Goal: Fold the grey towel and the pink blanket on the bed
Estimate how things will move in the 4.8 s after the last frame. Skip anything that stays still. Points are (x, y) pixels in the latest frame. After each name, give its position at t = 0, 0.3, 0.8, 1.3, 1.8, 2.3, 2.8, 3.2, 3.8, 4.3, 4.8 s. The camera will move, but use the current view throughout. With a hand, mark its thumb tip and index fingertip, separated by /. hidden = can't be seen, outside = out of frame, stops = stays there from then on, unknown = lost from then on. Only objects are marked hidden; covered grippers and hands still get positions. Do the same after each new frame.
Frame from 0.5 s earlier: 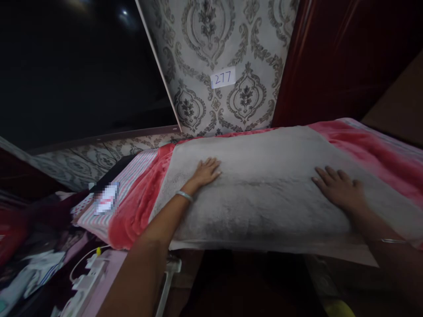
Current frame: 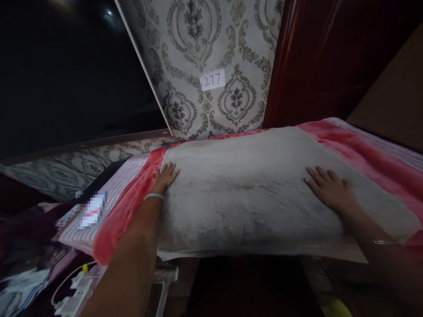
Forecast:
left hand: (178, 169)/(176, 163) (194, 183)/(193, 173) (166, 197)/(161, 187) (166, 218)/(165, 204) (192, 222)/(193, 204) (211, 220)/(208, 201) (231, 211)/(229, 193) (243, 200)/(243, 184) (208, 181)/(207, 170) (170, 179)/(165, 173) (168, 180)/(164, 174)
right hand: (307, 178)/(308, 169) (308, 177)/(309, 169) (308, 177)/(311, 169) (308, 178)/(311, 170) (330, 196)/(326, 184) (329, 196)/(326, 184) (329, 196)/(323, 183) (312, 191)/(309, 178) (329, 181)/(327, 171) (336, 178)/(339, 169) (295, 166)/(292, 157)

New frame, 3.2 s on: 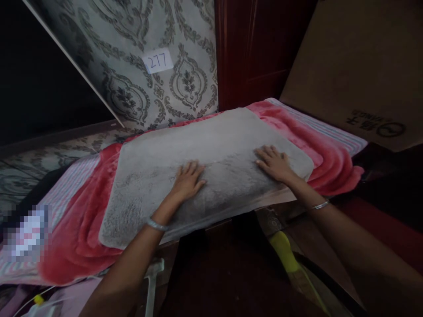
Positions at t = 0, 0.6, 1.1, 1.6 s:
left hand: (204, 180)/(203, 166) (171, 171)/(169, 161) (129, 177)/(123, 173) (128, 179)/(122, 175)
right hand: (255, 160)/(253, 151) (266, 150)/(265, 143) (270, 147)/(272, 140) (243, 143)/(242, 137)

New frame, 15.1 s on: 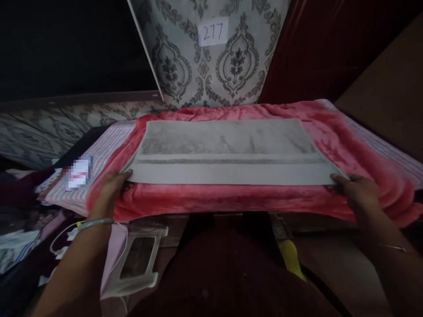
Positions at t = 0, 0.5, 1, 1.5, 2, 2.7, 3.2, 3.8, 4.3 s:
grey towel: (228, 151) (223, 152) (218, 153) (222, 152) (226, 156) (227, 154) (226, 157) stops
left hand: (133, 174)/(130, 178) (132, 173)/(128, 179) (131, 172)/(123, 178) (167, 146)/(171, 145) (205, 123)/(205, 123) (210, 120)/(205, 129) (211, 122)/(212, 124) (209, 122)/(208, 125) (209, 124)/(208, 125)

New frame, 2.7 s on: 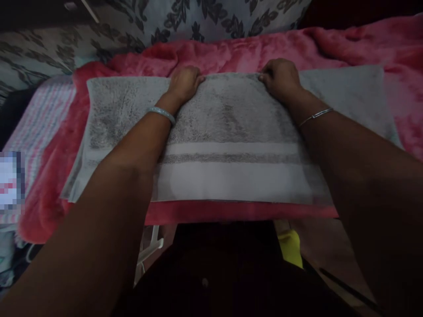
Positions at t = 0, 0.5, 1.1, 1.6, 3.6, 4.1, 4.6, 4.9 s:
grey towel: (231, 135) (228, 137) (231, 141) (231, 139) (240, 126) (239, 127) (232, 136) (220, 141)
left hand: (204, 72)/(194, 90) (204, 76)/(206, 79) (201, 76)/(201, 80) (201, 80)/(200, 82) (97, 136)/(94, 135) (86, 122)/(76, 122) (80, 121)/(81, 114) (172, 149)/(173, 130)
right hand: (266, 66)/(272, 83) (259, 75)/(257, 77) (261, 75)/(258, 75) (256, 76)/(258, 76) unknown

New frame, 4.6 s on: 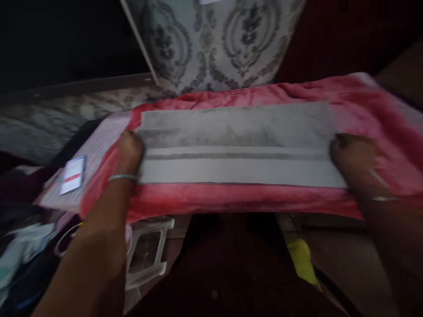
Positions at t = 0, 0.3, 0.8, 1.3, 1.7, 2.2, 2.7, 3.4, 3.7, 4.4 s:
grey towel: (235, 144) (226, 141) (226, 137) (224, 137) (220, 133) (220, 133) (220, 133) (212, 142) (211, 139) (217, 137)
left hand: (142, 132)/(140, 130) (193, 151)/(194, 140) (199, 152)/(198, 143) (197, 152)/(199, 142) (203, 154)/(209, 143) (262, 158)/(270, 153) (297, 154)/(308, 146) (290, 98)/(284, 100) (289, 98)/(282, 103) (307, 99)/(304, 99)
right hand: (336, 142)/(337, 138) (340, 136)/(340, 130) (350, 130)/(345, 122) (346, 137)/(345, 128) (322, 143)/(319, 134) (318, 147)/(309, 143) (318, 147)/(308, 144) (313, 149)/(303, 142) (312, 149)/(306, 139) (310, 150)/(305, 138)

